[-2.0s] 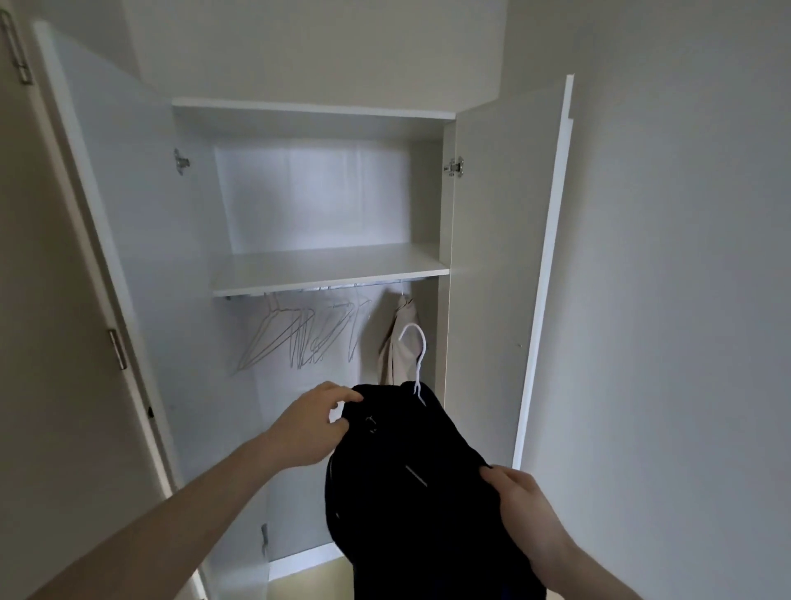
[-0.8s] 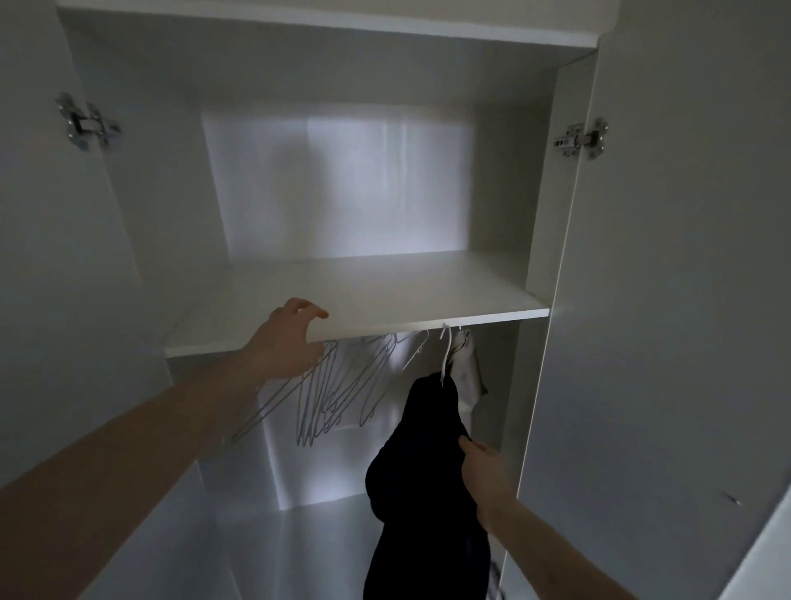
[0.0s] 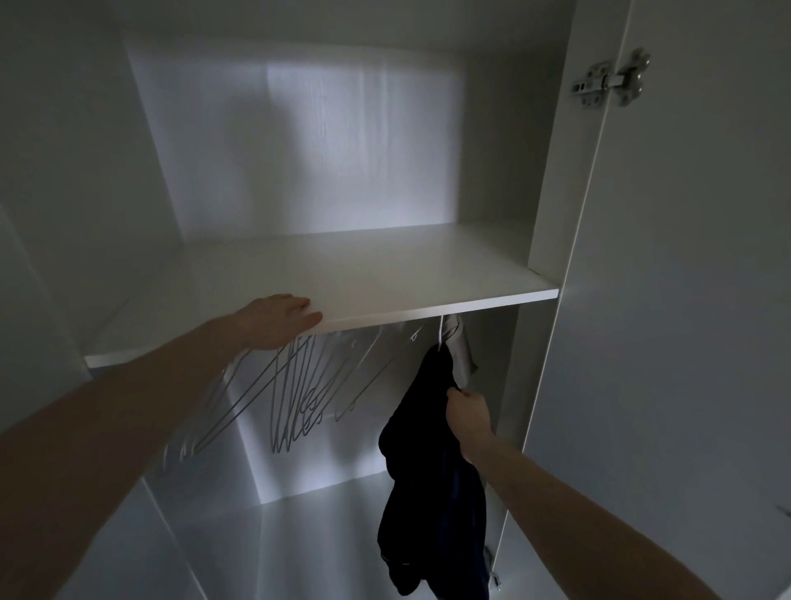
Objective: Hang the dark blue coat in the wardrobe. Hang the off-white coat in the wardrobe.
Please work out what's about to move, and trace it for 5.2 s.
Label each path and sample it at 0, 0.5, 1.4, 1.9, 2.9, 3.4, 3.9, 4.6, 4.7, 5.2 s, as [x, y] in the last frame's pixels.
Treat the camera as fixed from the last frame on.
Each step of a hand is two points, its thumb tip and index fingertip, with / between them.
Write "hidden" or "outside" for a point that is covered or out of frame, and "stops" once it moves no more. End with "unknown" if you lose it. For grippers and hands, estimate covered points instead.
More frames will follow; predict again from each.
dark blue coat: [433, 473] [425, 432] [426, 427] [429, 428] [400, 424] [400, 424] [400, 424] [400, 424] [400, 424] hidden
white wire hanger: [441, 336] hidden hidden hidden hidden hidden hidden [447, 355] [447, 355] hidden
white wire hanger: hidden hidden [385, 373] [385, 373] [373, 387] [379, 381] [382, 425] outside outside hidden
left hand: [316, 314]/[305, 298] [330, 304]/[313, 295] [330, 306]/[314, 293] [327, 308]/[312, 295] [330, 308]/[312, 291] [330, 307]/[312, 291] [322, 310]/[313, 294] outside outside unknown
right hand: [451, 403]/[450, 409] [447, 362]/[446, 372] [450, 365]/[453, 371] [426, 370]/[423, 356] [372, 393]/[369, 392] [386, 408]/[383, 410] [424, 480]/[424, 500] outside unknown

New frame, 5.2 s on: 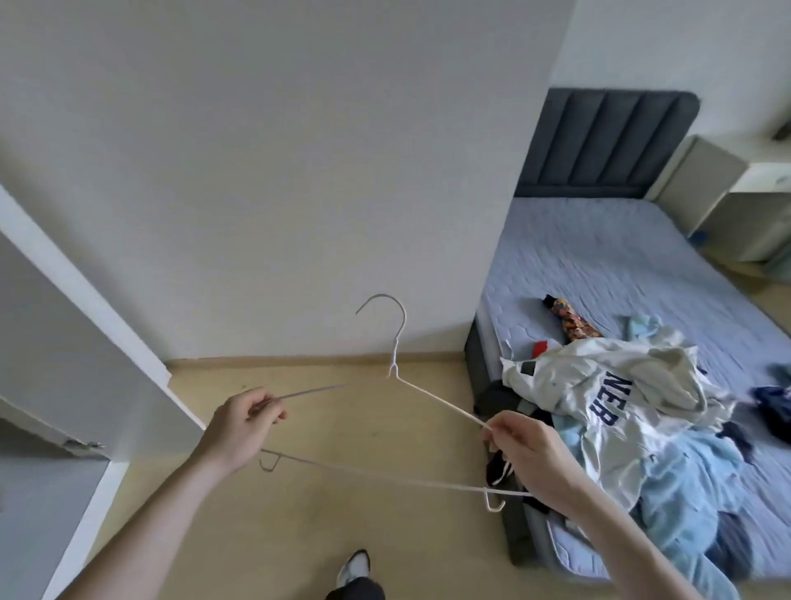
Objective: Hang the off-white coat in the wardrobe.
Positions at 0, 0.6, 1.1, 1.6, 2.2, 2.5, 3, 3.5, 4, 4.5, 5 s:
white wire hanger: [389, 414] [593, 385] [696, 375] [742, 395] [724, 428] [746, 421] [785, 386] outside outside outside outside
off-white coat with lettering: [618, 402] [618, 402] [618, 402] [618, 402] [630, 404] [647, 403] [705, 395] [676, 412] [706, 423] [742, 416] [713, 424]
left hand: [281, 407]/[283, 423] [481, 377]/[477, 366] [558, 411]/[555, 414] [633, 479]/[632, 481] [633, 490]/[616, 487] [644, 441]/[638, 454] [757, 331]/[762, 355] outside/[776, 329] outside/[764, 415] outside outside
right hand: [494, 431]/[484, 443] [639, 410]/[638, 420] [730, 405]/[735, 420] [773, 428]/outside [757, 456]/[787, 468] [780, 453]/outside outside outside outside outside [779, 420]/[777, 426]

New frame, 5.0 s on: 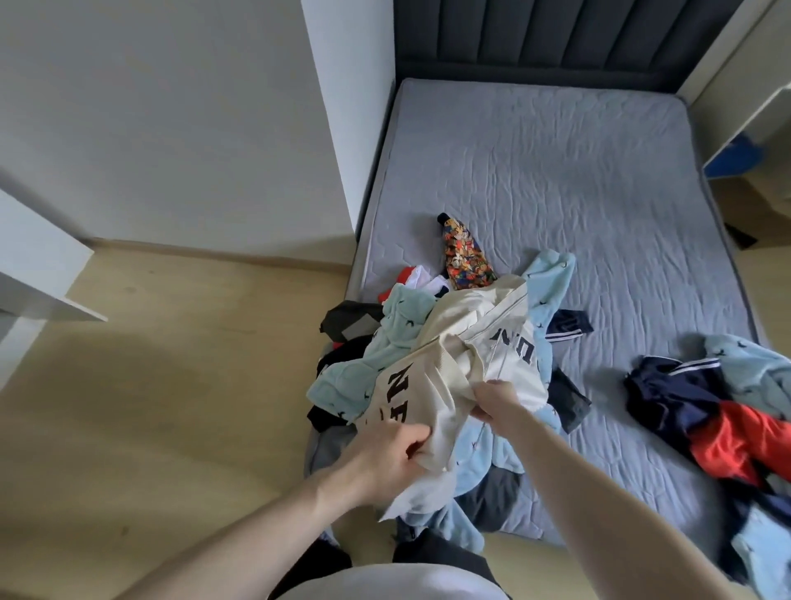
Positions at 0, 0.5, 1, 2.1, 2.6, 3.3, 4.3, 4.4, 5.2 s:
white wire hanger: [497, 365] [477, 178] outside [245, 130] [218, 143] [214, 232] [253, 189] [224, 167] [177, 123]
off-white coat with lettering: [447, 377] [478, 373] [430, 266] [230, 331] [222, 337] [256, 326] [283, 313] [274, 310] [213, 299]
left hand: [431, 456]/[404, 458] [357, 317]/[361, 307] [365, 234]/[363, 223] outside [13, 151]/[13, 183] [84, 105]/[89, 142] [114, 107]/[76, 142] [94, 81]/[61, 129] outside
right hand: [463, 386]/[466, 392] [504, 261]/[499, 244] outside [319, 84]/[341, 162] [298, 104]/[333, 176] [274, 206]/[299, 249] [424, 214]/[398, 235] [405, 265]/[392, 269] [270, 326]/[269, 307]

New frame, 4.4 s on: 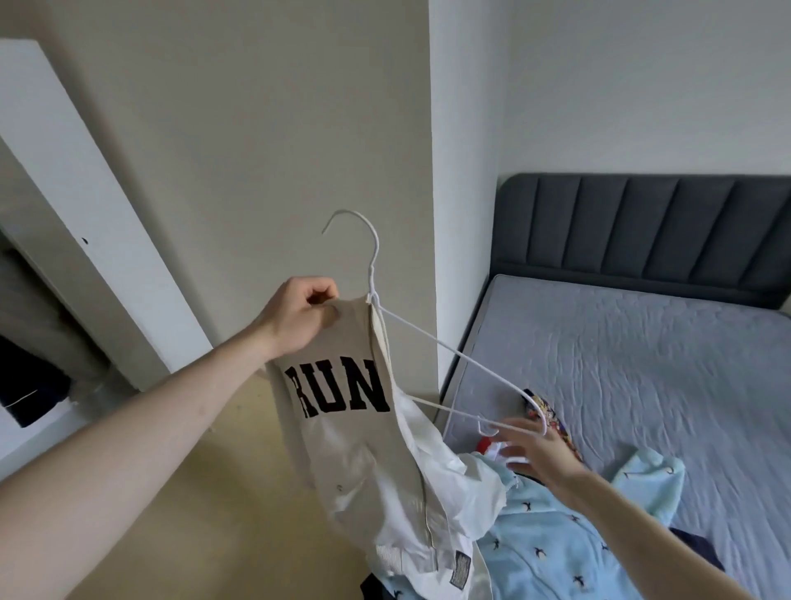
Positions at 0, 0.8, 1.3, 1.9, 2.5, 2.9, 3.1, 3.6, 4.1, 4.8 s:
white wire hanger: [402, 346] [388, 323] [376, 308] [357, 271] [310, 178] [221, 205] [159, 209] outside outside outside
off-white coat with lettering: [383, 445] [341, 427] [369, 420] [384, 367] [337, 379] [267, 379] [205, 378] [13, 382] outside outside
left hand: [362, 305]/[330, 319] [324, 286]/[320, 294] [297, 290]/[290, 308] [292, 270]/[263, 292] [273, 241]/[236, 271] [178, 261]/[151, 292] [118, 270]/[82, 301] outside outside outside
right hand: [497, 429]/[486, 430] [388, 456]/[387, 441] [491, 337]/[485, 345] [415, 186]/[414, 207] [328, 332]/[324, 341] [347, 262]/[344, 254] [296, 270]/[318, 285] [65, 304]/[96, 321] [9, 321]/[19, 334] outside

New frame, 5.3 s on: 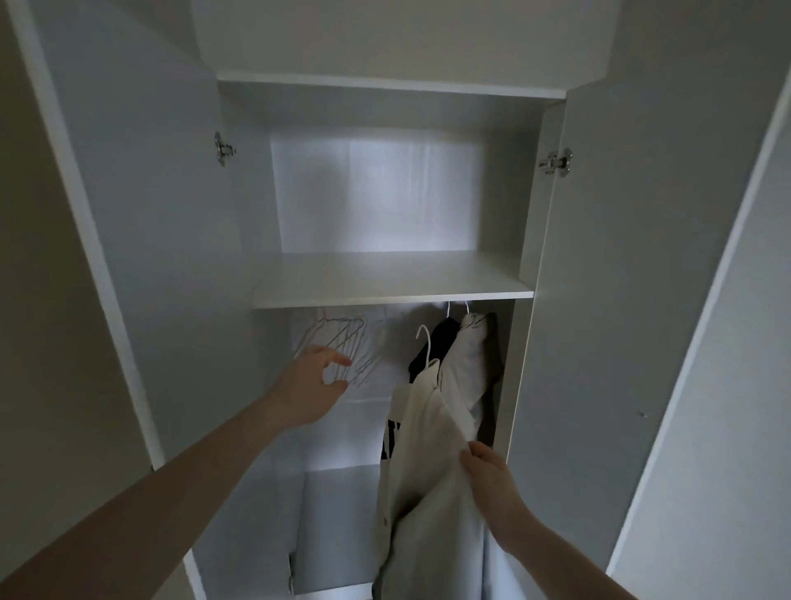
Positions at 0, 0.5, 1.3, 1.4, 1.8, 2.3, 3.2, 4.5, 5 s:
white wire hanger: [428, 354] [403, 319] [430, 305] [423, 302] [386, 305] [407, 306] hidden hidden hidden
off-white coat with lettering: [433, 495] [393, 476] [408, 461] [414, 462] [409, 480] [389, 462] [458, 449] [406, 464] [406, 464]
white wire hanger: hidden hidden hidden hidden hidden hidden hidden [368, 357] [385, 346]
left hand: [344, 383]/[351, 364] [350, 311]/[355, 298] [361, 284]/[363, 274] [364, 284]/[365, 275] [370, 288]/[370, 287] stops
right hand: [461, 461]/[454, 472] [402, 402]/[396, 403] [428, 368]/[424, 370] [425, 370]/[423, 371] [395, 371]/[389, 375] [404, 356]/[404, 363] [447, 354]/[446, 356] [370, 357]/[366, 365] [387, 356]/[383, 359]

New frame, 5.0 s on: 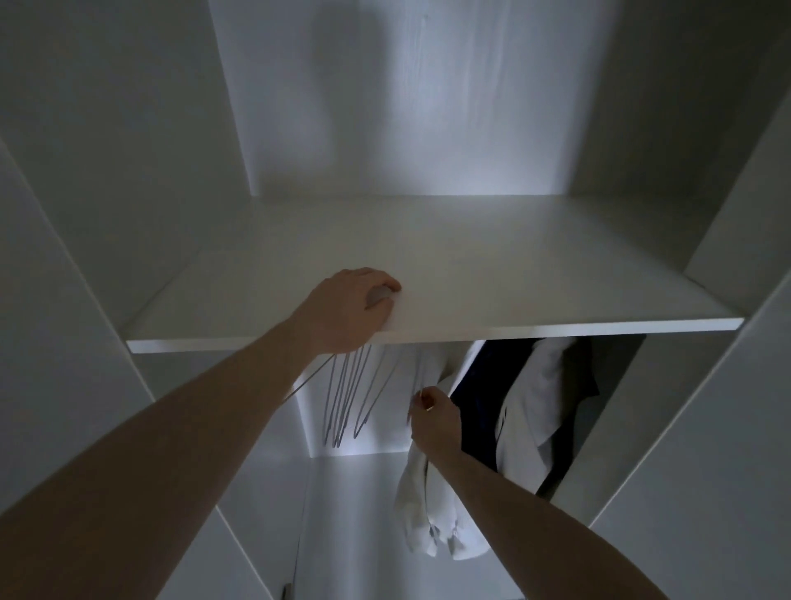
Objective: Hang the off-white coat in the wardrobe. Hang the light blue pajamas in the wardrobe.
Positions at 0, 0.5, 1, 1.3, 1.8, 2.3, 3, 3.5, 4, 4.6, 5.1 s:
white wire hanger: [417, 384] [457, 451] outside outside hidden hidden hidden hidden hidden hidden hidden
left hand: [389, 296]/[396, 286] [381, 297]/[387, 290] [389, 344]/[403, 336] outside unknown
right hand: [419, 400]/[413, 409] [464, 489]/[455, 500] outside unknown

